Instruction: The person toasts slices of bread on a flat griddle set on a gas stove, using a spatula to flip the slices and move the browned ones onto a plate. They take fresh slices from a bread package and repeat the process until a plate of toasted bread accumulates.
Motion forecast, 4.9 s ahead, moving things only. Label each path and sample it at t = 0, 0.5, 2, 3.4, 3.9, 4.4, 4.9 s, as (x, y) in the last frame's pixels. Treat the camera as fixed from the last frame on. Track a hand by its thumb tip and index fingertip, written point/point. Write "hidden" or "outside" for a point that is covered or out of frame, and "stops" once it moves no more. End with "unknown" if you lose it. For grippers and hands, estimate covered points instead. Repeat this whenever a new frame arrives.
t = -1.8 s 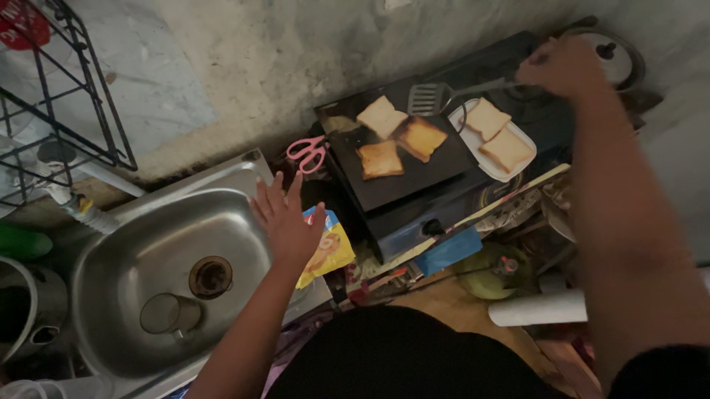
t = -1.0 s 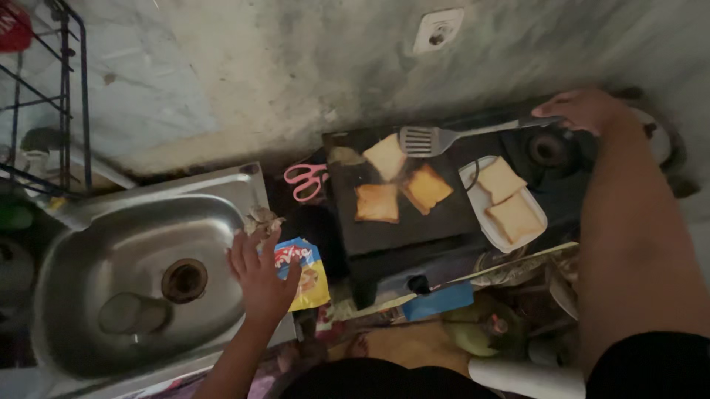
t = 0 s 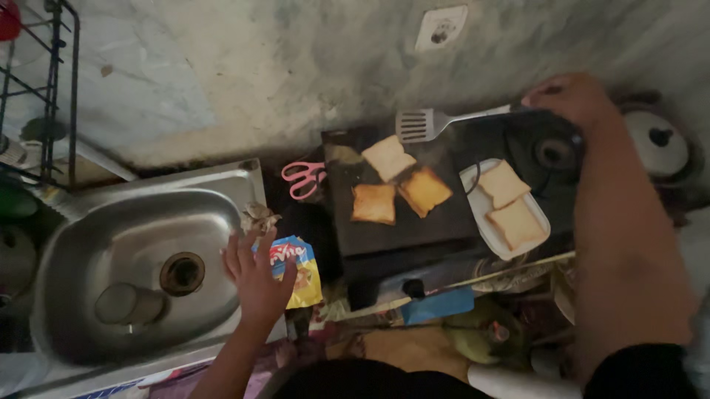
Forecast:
slotted metal spatula: (466, 116) (445, 139) (436, 155) (463, 170) (457, 228) (468, 227) (364, 206)
bread slice with pinched edges: (388, 158) (379, 157) (328, 190) stops
left hand: (292, 258)/(273, 232) (295, 263)/(275, 237) (283, 263)/(265, 233) (285, 252)/(271, 216) (299, 257)/(288, 223) (309, 255)/(298, 223) (382, 287)/(379, 282)
right hand: (529, 102)/(532, 96) (502, 117)/(503, 116) (475, 175)/(485, 156) (494, 218)/(514, 214) (481, 271)/(500, 270) (495, 273)/(511, 272) (393, 299)/(385, 286)

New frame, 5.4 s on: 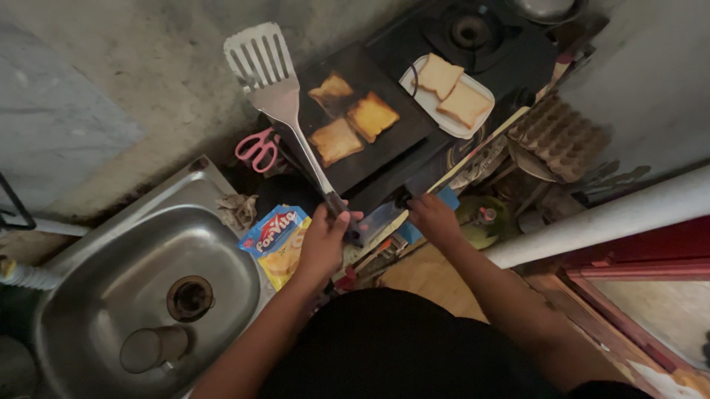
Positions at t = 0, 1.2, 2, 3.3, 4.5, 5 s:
slotted metal spatula: (304, 144) (316, 146) (314, 176) (219, 120) (522, 73) (452, 48)
left hand: (345, 214)/(347, 205) (351, 215)/(352, 204) (364, 231)/(367, 219) (380, 207)/(378, 181) (411, 257)/(410, 244) (397, 251)/(395, 239)
right hand: (412, 214)/(410, 203) (400, 214)/(407, 206) (371, 250)/(369, 224) (401, 217)/(406, 186) (544, 138)/(529, 148) (455, 118)/(475, 112)

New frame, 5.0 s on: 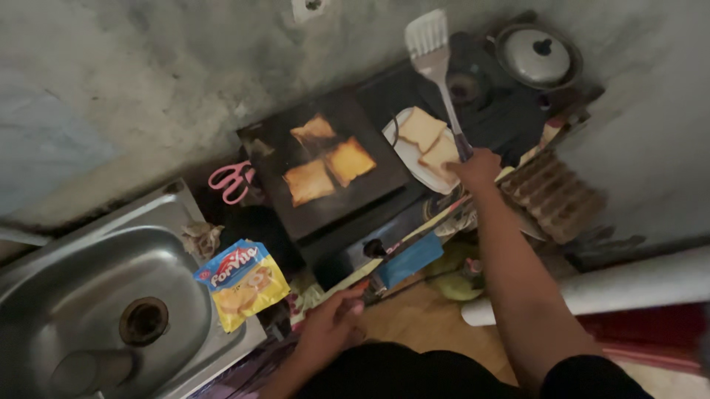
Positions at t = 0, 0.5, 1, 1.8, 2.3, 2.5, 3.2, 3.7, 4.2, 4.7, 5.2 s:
slotted metal spatula: (447, 100) (481, 36) (433, 146) (403, 183) (480, 191) (493, 194) (393, 191) (372, 202) (389, 198) (464, 194) (422, 160)
golden toast slice with dark edge: (349, 161) (349, 161) (349, 161) (353, 169) (434, 153) (449, 160) stops
light brown toast slice: (308, 182) (308, 182) (308, 182) (308, 182) (308, 182) (308, 182) (308, 182) (311, 184) (334, 157) (423, 153) (405, 141)
white bread slice: (443, 157) (437, 115) stops
left hand: (360, 307)/(361, 293) (342, 309)/(344, 295) (304, 303)/(308, 291) (273, 309)/(279, 295) (281, 308)/(288, 295) (290, 307)/(298, 292) (283, 306)/(291, 291) (277, 310)/(285, 294) (279, 305)/(287, 292) (299, 292)/(306, 279) (262, 241)/(273, 238)
right hand: (445, 168)/(466, 163) (450, 113)/(464, 113) (480, 152)/(496, 149) (464, 177)/(474, 180) (547, 216)/(554, 218) (545, 208)/(562, 207) (465, 199)/(477, 200) (434, 189)/(450, 190) (457, 222)/(456, 230) (512, 229)/(527, 232) (468, 193)/(483, 190)

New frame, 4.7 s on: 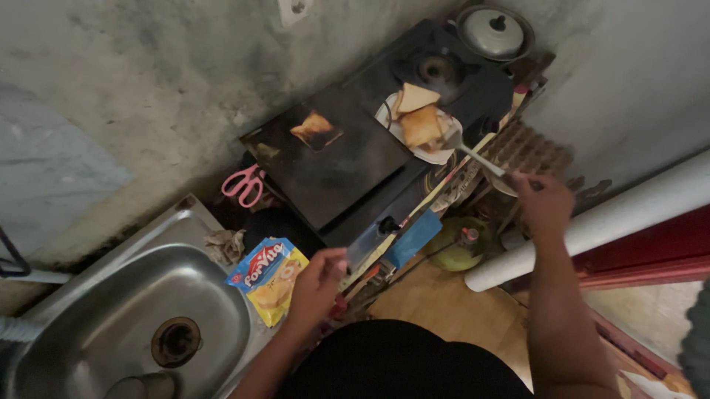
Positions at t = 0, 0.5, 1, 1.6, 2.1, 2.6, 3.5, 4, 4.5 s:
slotted metal spatula: (468, 152) (435, 121) (392, 134) (395, 133) (459, 135) (478, 112) (473, 75) (452, 77) (448, 80)
blue and yellow margarine pouch: (268, 278) (268, 278) (268, 278) (268, 278) (268, 278) (268, 278) (277, 279) (278, 288) (343, 212)
bread slice with pinched edges: (314, 127) (314, 127) (314, 127) (335, 104) (423, 127) stops
light brown toast slice: (422, 126) (408, 114) stops
left hand: (342, 266)/(344, 255) (297, 227)/(305, 224) (273, 247)/(281, 246) (270, 256)/(276, 250) (292, 246)/(295, 239) (290, 251)/(290, 244) (276, 285)/(255, 281) (267, 289)/(260, 280) (330, 216)/(326, 210)
right hand: (513, 176)/(526, 177) (475, 146)/(486, 142) (435, 129)/(443, 132) (454, 142)/(452, 147) (495, 152)/(503, 155) (512, 142)/(521, 141) (494, 112)/(490, 109) (482, 98)/(476, 99) (396, 157)/(391, 137)

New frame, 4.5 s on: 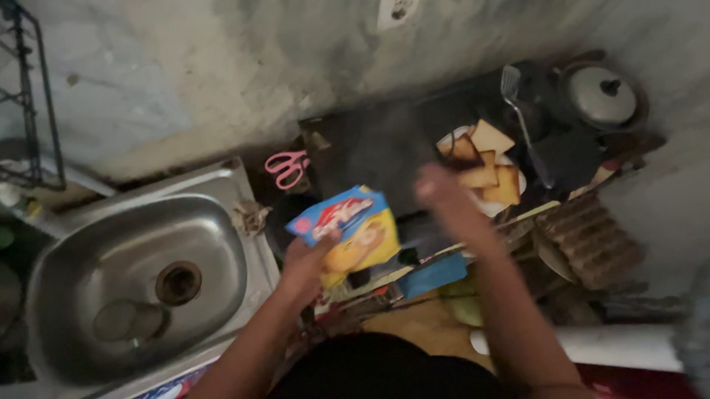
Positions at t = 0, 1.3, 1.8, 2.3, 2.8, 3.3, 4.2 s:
blue and yellow margarine pouch: (347, 233) (400, 185) (413, 181) (416, 174) (373, 225) (279, 271) (281, 270)
left hand: (333, 232)/(335, 222) (379, 169)/(377, 180) (402, 184)/(401, 180) (399, 189)/(401, 187) (312, 202)/(324, 205) (234, 245)/(238, 249) (282, 249)/(264, 232)
right hand: (426, 194)/(430, 171) (380, 171)/(401, 173) (394, 160)/(414, 166) (402, 148)/(420, 153) (407, 224)/(406, 219) (302, 288)/(303, 276) (470, 234)/(463, 230)

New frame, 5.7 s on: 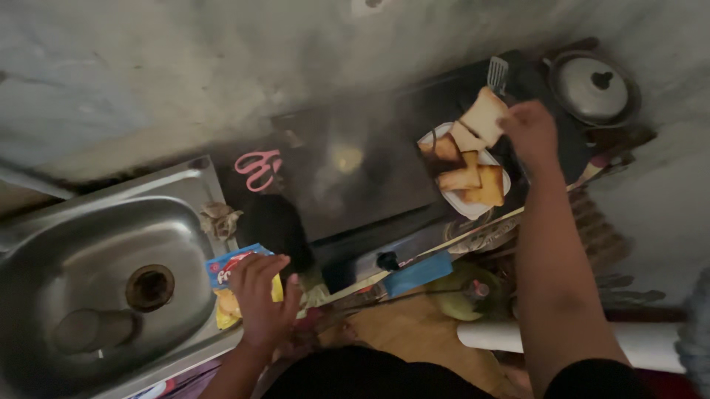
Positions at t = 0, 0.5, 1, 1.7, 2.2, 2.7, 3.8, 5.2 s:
white bread slice: (486, 115) (369, 134) (357, 146) (356, 136) (340, 144) (350, 143) stops
white bread slice: (466, 136) (466, 136) (466, 136) (466, 136) (466, 136) (466, 136) (470, 108) (334, 183)
left hand: (294, 277)/(284, 261) (253, 297)/(239, 281) (209, 318)/(190, 306) (203, 327)/(183, 313) (207, 328)/(190, 313) (202, 332)/(180, 319) (274, 250)/(262, 228) (249, 275)/(225, 252)
right hand: (500, 121)/(511, 117) (381, 130)/(388, 118) (370, 140)/(375, 127) (378, 117)/(384, 124) (348, 146)/(365, 145) (400, 118)/(408, 115) (479, 121)/(486, 113) (313, 249)/(318, 243)

